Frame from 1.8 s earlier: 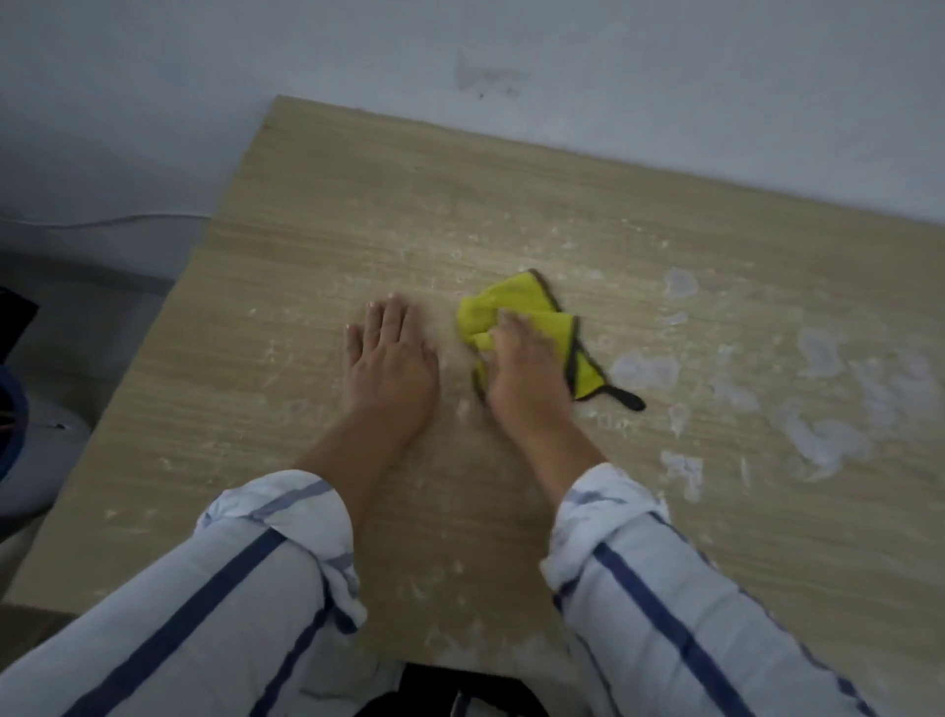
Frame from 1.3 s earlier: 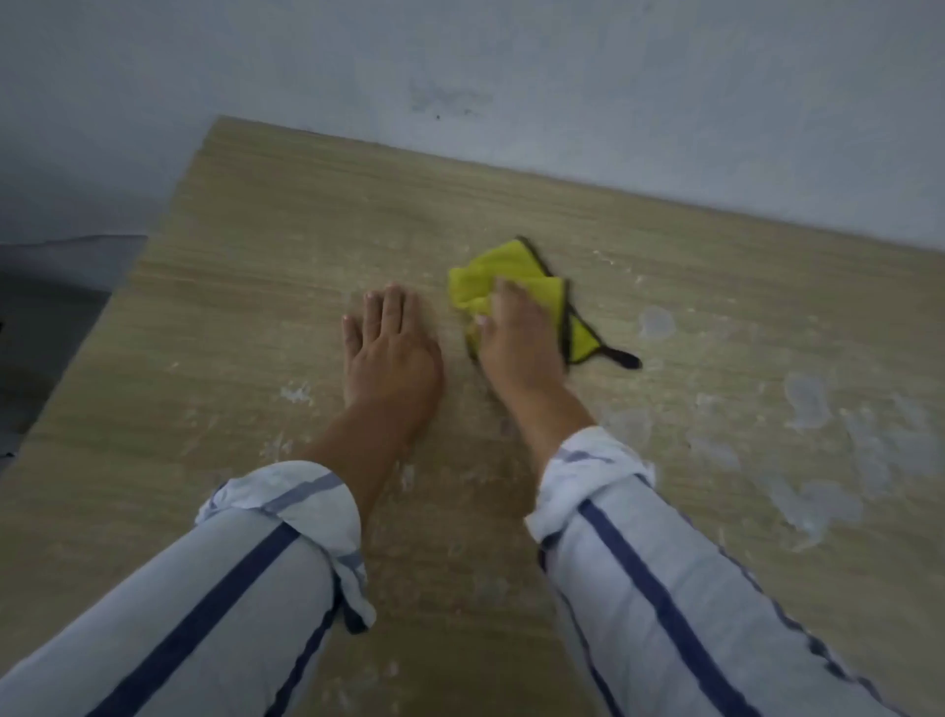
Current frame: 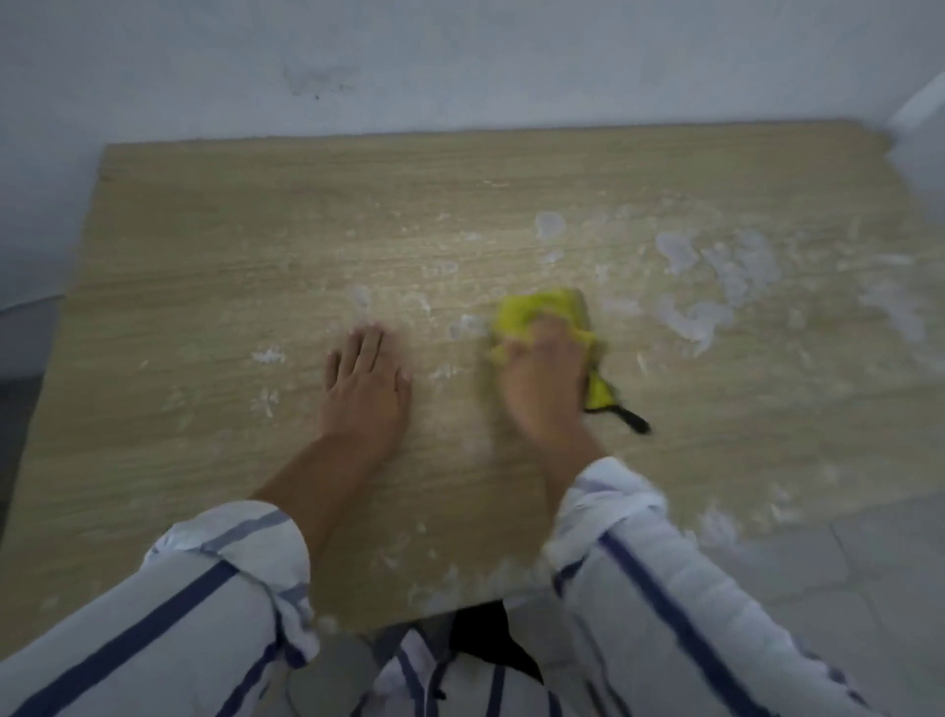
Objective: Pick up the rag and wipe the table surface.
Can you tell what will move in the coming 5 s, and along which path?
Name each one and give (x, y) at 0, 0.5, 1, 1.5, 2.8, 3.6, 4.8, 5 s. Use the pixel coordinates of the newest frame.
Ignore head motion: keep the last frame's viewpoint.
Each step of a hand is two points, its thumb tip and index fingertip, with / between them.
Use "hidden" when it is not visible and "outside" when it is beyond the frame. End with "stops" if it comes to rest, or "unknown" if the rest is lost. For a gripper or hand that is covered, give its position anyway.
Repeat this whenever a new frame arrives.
yellow rag with dark trim: (549, 337) (596, 426) (691, 457) (695, 416) (658, 274) (508, 211) (646, 223) (661, 237)
left hand: (401, 365)/(383, 324) (411, 440)/(396, 389) (468, 457)/(457, 405) (522, 423)/(513, 373) (553, 312)/(523, 277) (441, 226)/(417, 202) (457, 241)/(442, 213) (476, 275)/(463, 247)
right hand: (519, 342)/(543, 323) (562, 423)/(585, 401) (654, 443)/(682, 431) (657, 404)/(676, 392) (637, 289)/(649, 264) (487, 235)/(488, 221) (617, 237)/(631, 225) (631, 234)/(648, 234)

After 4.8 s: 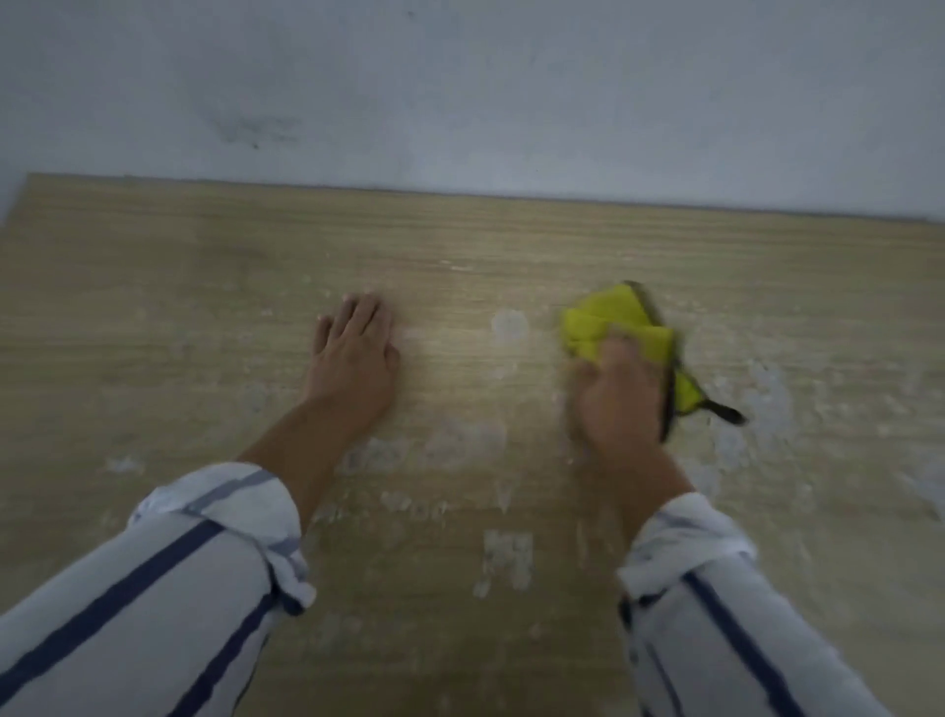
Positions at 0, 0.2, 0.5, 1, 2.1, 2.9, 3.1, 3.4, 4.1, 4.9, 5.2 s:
yellow rag with dark trim: (628, 344) (640, 369) (640, 425) (752, 511) outside (778, 436) (796, 405) (732, 385) (808, 313) (812, 282) outside
left hand: (390, 338)/(383, 299) (399, 389)/(395, 347) (453, 420)/(445, 369) (588, 465)/(581, 410) (766, 477)/(748, 421) (682, 399)/(651, 355) (641, 373)/(614, 333) (625, 360)/(599, 317) (609, 324)/(583, 283) (727, 310)/(698, 272) (785, 341)/(761, 298)
right hand: (586, 358)/(613, 339) (603, 361)/(628, 358) (599, 444)/(629, 414) (709, 513)/(743, 482) outside (760, 464)/(745, 430) (768, 425)/(766, 388) (702, 413)/(706, 375) (768, 313)/(791, 299) (776, 301)/(794, 274) (932, 317)/(940, 318)

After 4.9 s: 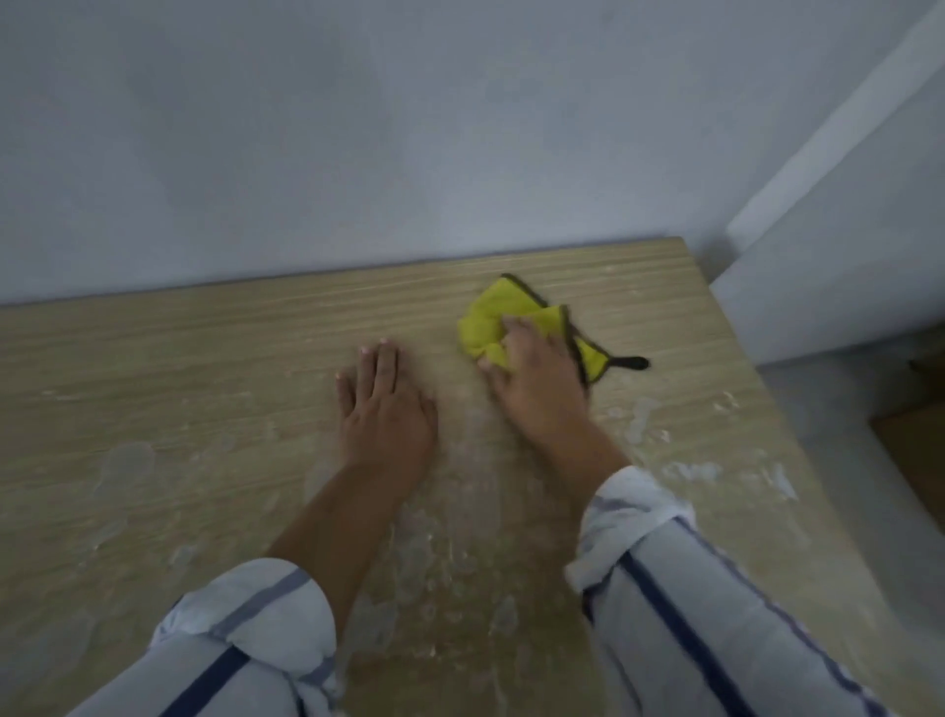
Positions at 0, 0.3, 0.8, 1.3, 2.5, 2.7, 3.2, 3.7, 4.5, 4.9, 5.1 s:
yellow rag with dark trim: (524, 330) (678, 355) (747, 446) (770, 542) outside outside outside outside (185, 701) outside outside
left hand: (422, 383)/(395, 341) (491, 409)/(465, 360) (572, 479)/(541, 417) (625, 562)/(586, 475) outside/(538, 666) outside/(511, 715) outside outside/(373, 647) (263, 701)/(223, 626) outside/(153, 687) outside
right hand: (486, 359)/(511, 322) (642, 352)/(662, 347) (697, 454)/(718, 428) (719, 556)/(717, 526) outside outside outside/(537, 673) (461, 656)/(453, 626) (352, 630)/(350, 566) (230, 664)/(219, 593) (139, 695)/(149, 612)

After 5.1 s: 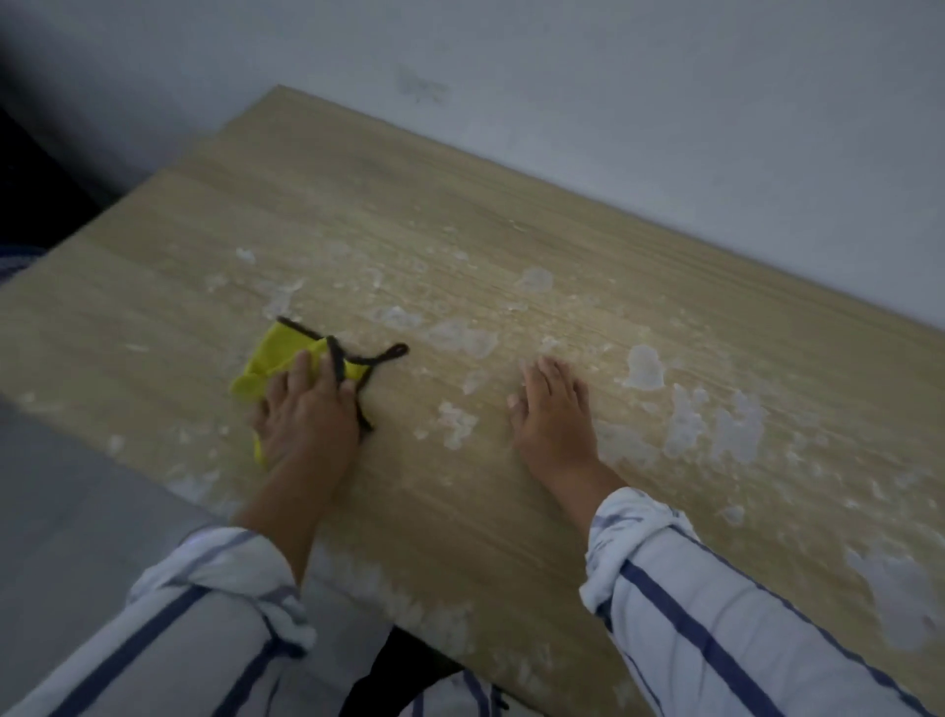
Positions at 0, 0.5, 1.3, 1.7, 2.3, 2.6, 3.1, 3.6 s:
yellow rag with dark trim: (300, 378) (163, 389) (183, 378) (36, 342) (197, 236) (215, 110) (249, 60) (294, 109)
left hand: (347, 381)/(325, 353) (210, 384)/(191, 362) (229, 404)/(220, 375) (31, 347)/(39, 347) (113, 192)/(176, 224) (126, 40)/(226, 81) (190, 40)/(247, 64) (258, 34)/(247, 24)
right hand: (518, 391)/(530, 359) (469, 378)/(495, 350) (298, 355)/(323, 321) (186, 357)/(205, 332) (180, 188)/(170, 159) (231, 38)/outside (286, 26)/(277, 6) (321, 81)/(346, 94)

